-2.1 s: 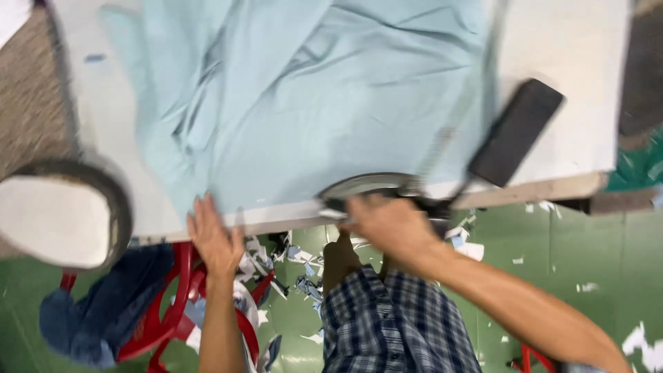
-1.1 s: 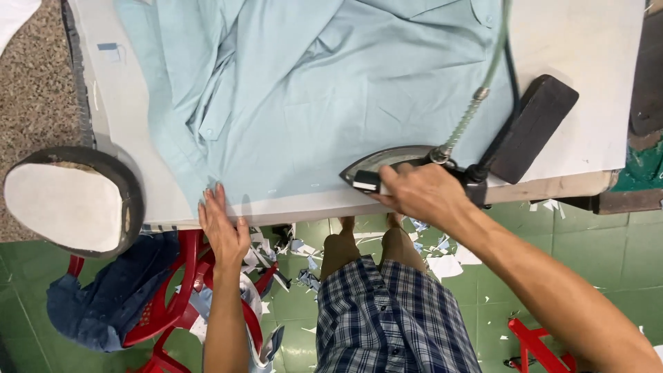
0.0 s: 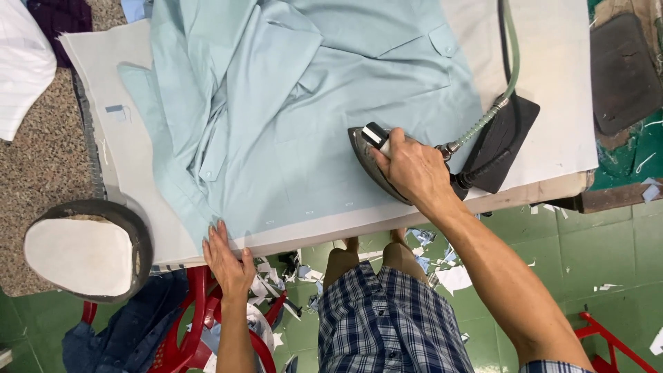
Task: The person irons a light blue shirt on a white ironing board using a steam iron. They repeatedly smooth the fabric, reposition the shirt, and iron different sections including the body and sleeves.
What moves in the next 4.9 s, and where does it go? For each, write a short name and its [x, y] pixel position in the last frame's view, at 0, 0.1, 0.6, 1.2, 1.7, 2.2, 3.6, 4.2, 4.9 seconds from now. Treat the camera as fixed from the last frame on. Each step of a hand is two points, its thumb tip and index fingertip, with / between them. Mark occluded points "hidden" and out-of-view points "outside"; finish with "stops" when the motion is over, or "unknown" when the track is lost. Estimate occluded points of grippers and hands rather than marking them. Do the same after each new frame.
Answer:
steam iron: [399, 168] [400, 168] [423, 190] [549, 197] [562, 58] [572, 50] [439, 165] [448, 187] [497, 231]
black rectangular pressing block: [501, 143] [501, 143] [501, 143] [501, 143] [485, 138] [464, 187] [359, 130] [357, 132] [349, 142]
left hand: [246, 248]/[212, 229] [244, 247]/[212, 226] [286, 203]/[254, 180] [420, 196]/[397, 171] [497, 155]/[501, 121] [472, 207]/[491, 177] [366, 148]/[369, 123] stops
right hand: [374, 152]/[396, 150] [373, 151]/[395, 150] [404, 169]/[428, 174] [550, 175]/[577, 172] [572, 6]/[593, 14] [562, 94]/[602, 34] [417, 140]/[437, 150] [441, 165]/[459, 179] [496, 202]/[512, 207]

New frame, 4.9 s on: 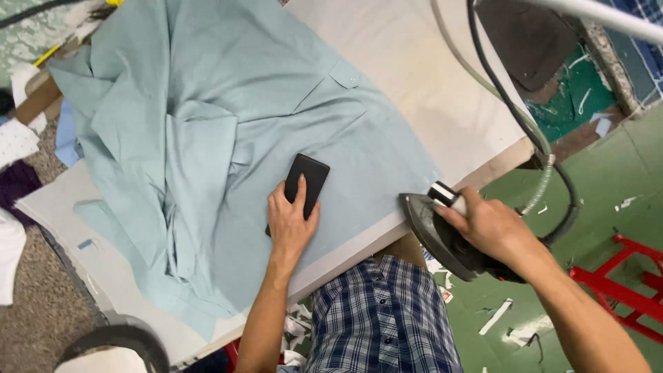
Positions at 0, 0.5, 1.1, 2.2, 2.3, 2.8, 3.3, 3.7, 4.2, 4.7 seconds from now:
steam iron: [456, 234] [474, 83] [471, 82] [418, 167] [435, 163] [522, 126] [457, 79] [440, 68] stops
black rectangular pressing block: [299, 195] [398, 194] [331, 189] [305, 204] [306, 204] [414, 90] outside stops
oval white-topped pressing pad: [109, 354] [109, 354] [109, 354] [109, 354] [109, 354] [109, 354] [109, 354] [109, 354] outside hidden
left hand: [315, 201]/[303, 177] [413, 209]/[414, 181] [347, 190]/[335, 169] [324, 198]/[302, 185] [325, 198]/[304, 185] [446, 87]/[425, 64] [356, 221]/[340, 210] outside/[189, 369] outside unknown
right hand: [440, 213]/[462, 207] [457, 53]/[486, 47] [464, 72]/[479, 55] [392, 179]/[410, 168] [416, 165]/[432, 151] [513, 119]/[528, 100] [433, 60]/[461, 51] [396, 150]/[404, 125] [459, 180]/[468, 171] [427, 172]/[435, 172]

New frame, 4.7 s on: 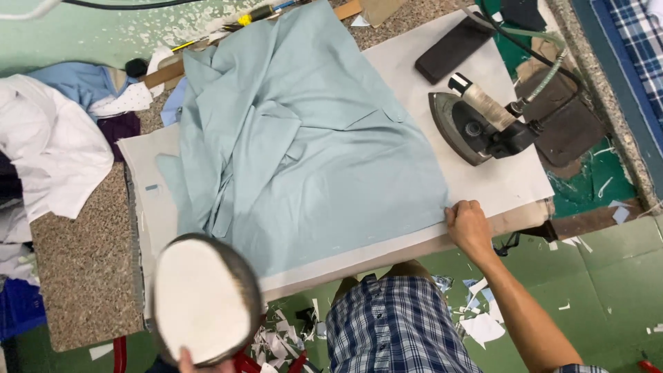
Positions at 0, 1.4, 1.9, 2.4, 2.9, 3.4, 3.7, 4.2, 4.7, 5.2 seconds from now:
steam iron: [477, 126] [477, 126] [477, 126] [472, 127] [469, 200] [428, 216] [388, 218] [391, 204] stops
light blue shirt: [295, 145] [280, 149] [281, 155] [274, 132] stops
black rectangular pressing block: [454, 49] [454, 49] [454, 49] [454, 49] [454, 49] [454, 49] [454, 49] [454, 49] [426, 68] [356, 85]
right hand: [447, 211]/[454, 214] [415, 189]/[421, 174] [425, 205]/[426, 187] [462, 108]/[476, 97] [466, 174]/[481, 171] [423, 199]/[447, 191] [376, 189]/[393, 199] [378, 179]/[398, 187] stops

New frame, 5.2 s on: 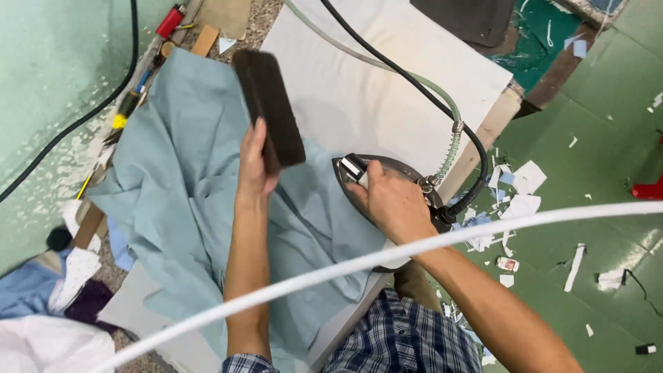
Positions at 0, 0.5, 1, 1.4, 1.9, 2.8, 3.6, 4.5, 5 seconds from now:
steam iron: [383, 193] [404, 209] [505, 257] [473, 266] [406, 244] [411, 235] [429, 244] [442, 70] [473, 86]
black rectangular pressing block: [268, 110] [263, 233] [387, 204] [347, 177] [336, 163] [336, 158] [339, 163] [386, 229] [375, 67]
left hand: [266, 118]/[273, 105] [266, 230]/[247, 222] [387, 230]/[413, 209] [354, 197]/[373, 178] [344, 187]/[364, 163] [343, 184]/[365, 160] [345, 184]/[365, 162] [405, 234]/[393, 214] [388, 79]/[384, 57]
right hand: [352, 188]/[375, 181] [373, 207]/[387, 191] [484, 244]/[505, 247] [459, 263]/[480, 263] [398, 248]/[422, 244] [403, 246]/[426, 241] [412, 246]/[431, 246] [418, 89]/[435, 74] [440, 113]/[446, 94]

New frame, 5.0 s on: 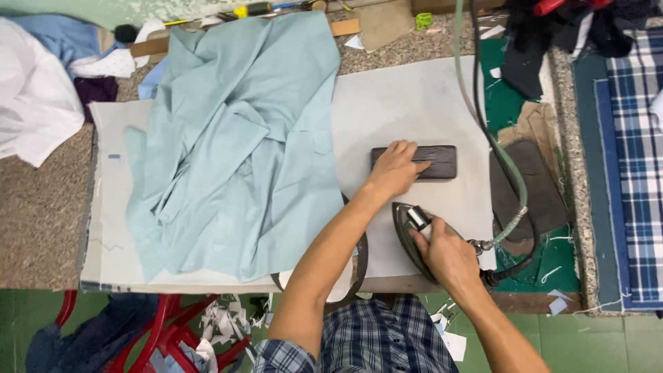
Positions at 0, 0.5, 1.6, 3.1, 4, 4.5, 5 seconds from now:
steam iron: [430, 243] [406, 211] [406, 211] [406, 211] [406, 211] [406, 211] [400, 200]
light blue shirt: [243, 150] [243, 150] [164, 26] [129, 97] [263, 155] [266, 177] [244, 166]
black rectangular pressing block: [414, 163] [429, 137] stops
oval white-topped pressing pad: [334, 264] [334, 264] [279, 294] [89, 317] [89, 317] hidden hidden
left hand: [415, 179]/[428, 163] [172, 284]/[158, 274] outside outside [172, 277]/[179, 277] [194, 303]/[203, 300] [233, 284]/[212, 252]
right hand: [413, 235]/[432, 230] [383, 216]/[397, 201] [294, 326]/[311, 287] [163, 34]/[129, 10] [245, 275]/[234, 242] [350, 258]/[339, 247] [417, 228]/[429, 189]

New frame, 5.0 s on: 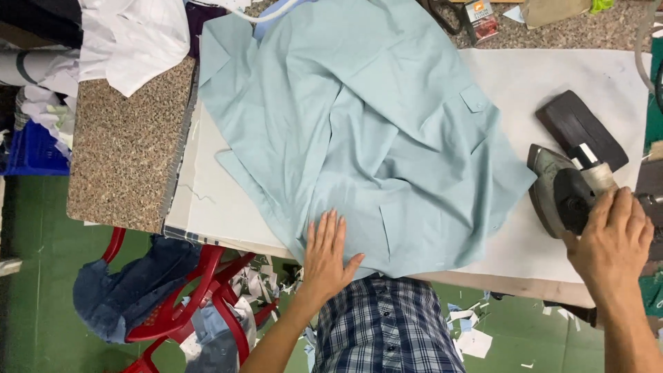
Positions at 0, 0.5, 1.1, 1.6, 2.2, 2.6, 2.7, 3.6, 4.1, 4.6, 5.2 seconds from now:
steam iron: [578, 197] [582, 199] [429, 274] [285, 259] [347, 291] [389, 258] [386, 261] [268, 283] [350, 275] [312, 240] [291, 219]
light blue shirt: [363, 140] [363, 140] [363, 140] [363, 140] [363, 140] [363, 140] [363, 140] [357, 129] [350, 128] stops
left hand: [359, 255]/[339, 217] [399, 280]/[386, 238] [305, 216]/[289, 195] [258, 255]/[243, 240] [309, 285]/[273, 280] [464, 261]/[411, 257] [464, 263]/[415, 253] [301, 255]/[303, 259] [283, 254]/[265, 244] [310, 242]/[308, 180] [307, 246]/[299, 178]
right hand: [568, 229]/[615, 190] [584, 181]/[598, 175] [473, 243]/[500, 216] [321, 220]/[349, 218] [364, 262]/[386, 246] [404, 221]/[423, 196] [402, 223]/[422, 196] [323, 260]/[334, 238] [375, 264]/[389, 244] [345, 231]/[372, 220] [330, 212]/[357, 207]

